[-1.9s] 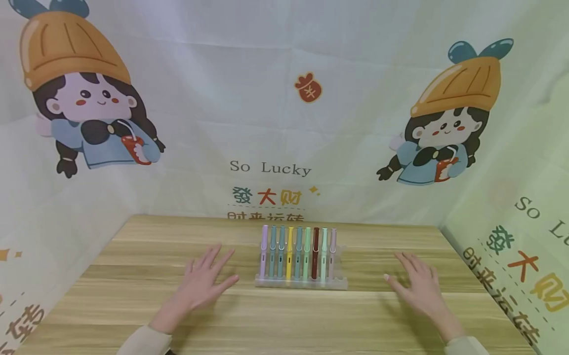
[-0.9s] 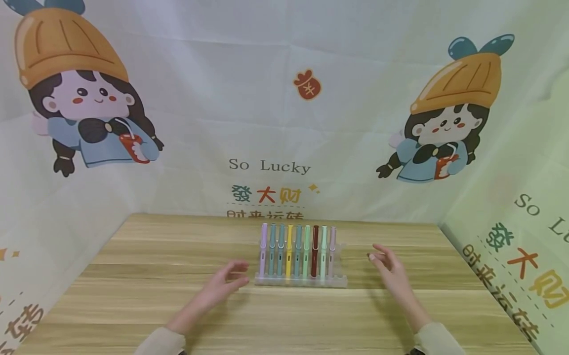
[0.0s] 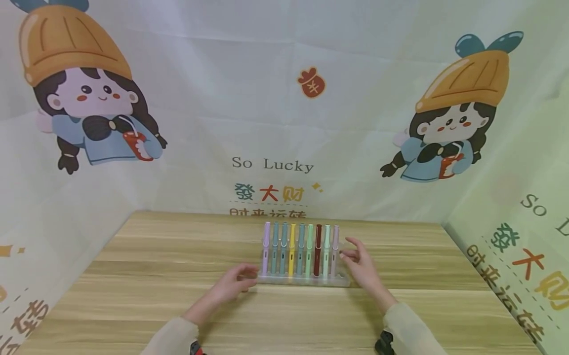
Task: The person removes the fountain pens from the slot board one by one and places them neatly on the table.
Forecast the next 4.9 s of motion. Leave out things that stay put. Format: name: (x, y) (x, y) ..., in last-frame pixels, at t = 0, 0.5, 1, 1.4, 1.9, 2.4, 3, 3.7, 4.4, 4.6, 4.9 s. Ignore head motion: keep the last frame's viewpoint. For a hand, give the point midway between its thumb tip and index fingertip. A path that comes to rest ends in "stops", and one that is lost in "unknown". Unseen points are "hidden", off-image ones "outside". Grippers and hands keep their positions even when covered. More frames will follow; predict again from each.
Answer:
dusty pink fountain pen: (335, 251) (335, 252) (335, 251) (340, 247) (359, 253) (364, 266) (361, 274) (362, 281) stops
right hand: (333, 241) (326, 242) (326, 241) (332, 234) (348, 240) (352, 253) (348, 262) (351, 257) (337, 247) (331, 245) (323, 244)

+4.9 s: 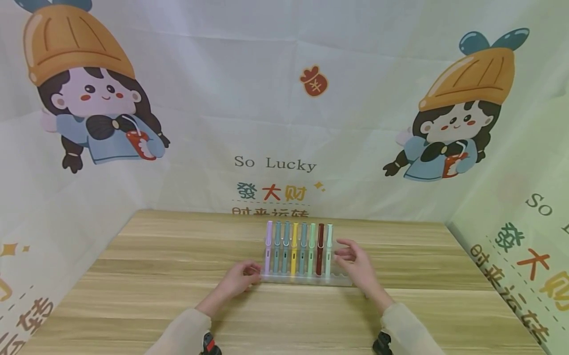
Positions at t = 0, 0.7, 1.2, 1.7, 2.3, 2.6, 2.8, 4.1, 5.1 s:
pale mint fountain pen: (329, 250) (329, 250) (330, 248) (339, 243) (361, 250) (366, 255) (370, 260) (370, 271) (370, 275)
right hand: (326, 244) (320, 242) (321, 239) (329, 233) (348, 239) (353, 241) (356, 247) (357, 260) (341, 245)

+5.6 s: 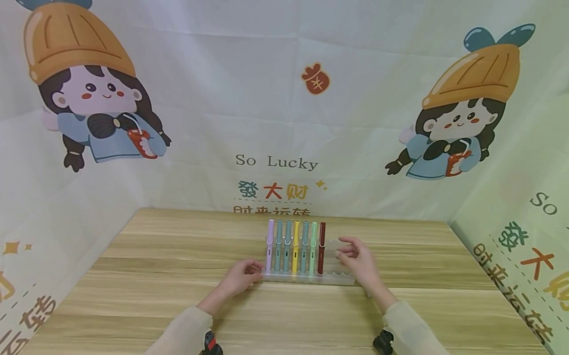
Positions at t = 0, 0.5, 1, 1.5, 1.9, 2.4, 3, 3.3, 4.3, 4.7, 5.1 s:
dark red fountain pen: (321, 248) (321, 248) (321, 248) (321, 247) (325, 244) (336, 244) (357, 249) (368, 252) (380, 269) stops
right hand: (327, 242) (319, 240) (315, 240) (314, 240) (318, 234) (327, 234) (344, 237) (355, 239) (365, 256) stops

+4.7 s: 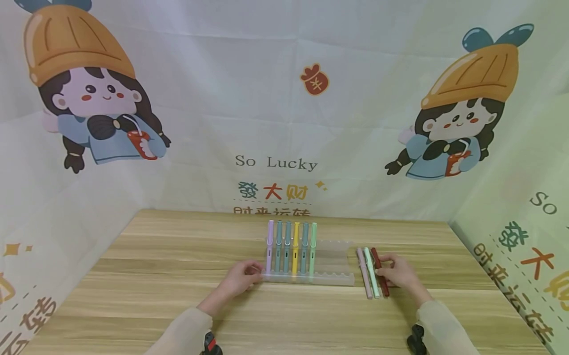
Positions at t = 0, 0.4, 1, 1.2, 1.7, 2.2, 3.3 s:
right hand: (365, 260) (365, 261) (355, 251) (347, 250) (328, 247) (312, 245) (307, 241)

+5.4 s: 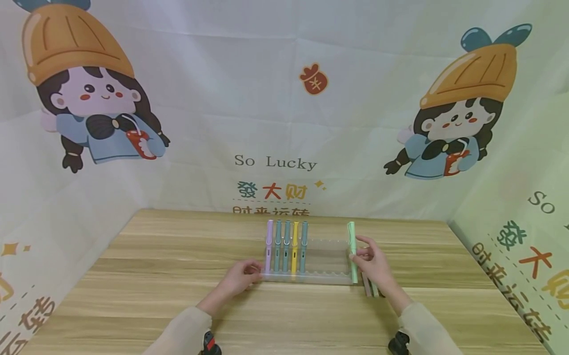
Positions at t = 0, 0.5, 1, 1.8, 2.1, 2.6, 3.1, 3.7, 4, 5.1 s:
light green fountain pen: (353, 251) (371, 256) (382, 263) (387, 272) stops
right hand: (341, 242) (359, 245) (368, 251) (372, 260) (372, 261) (372, 260) (368, 248) (346, 246) (335, 247) (300, 243)

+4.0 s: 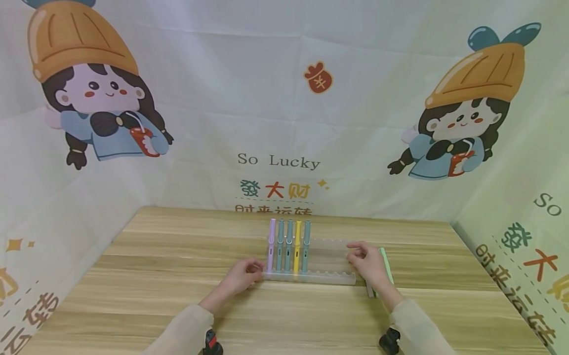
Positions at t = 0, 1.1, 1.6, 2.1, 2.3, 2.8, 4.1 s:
gray-blue fountain pen: (306, 248) (306, 248) (306, 247) (306, 246) (308, 246) (316, 242) (356, 250)
right hand: (337, 246) (303, 242) (299, 240) (300, 239) (302, 236) (308, 233) (344, 240)

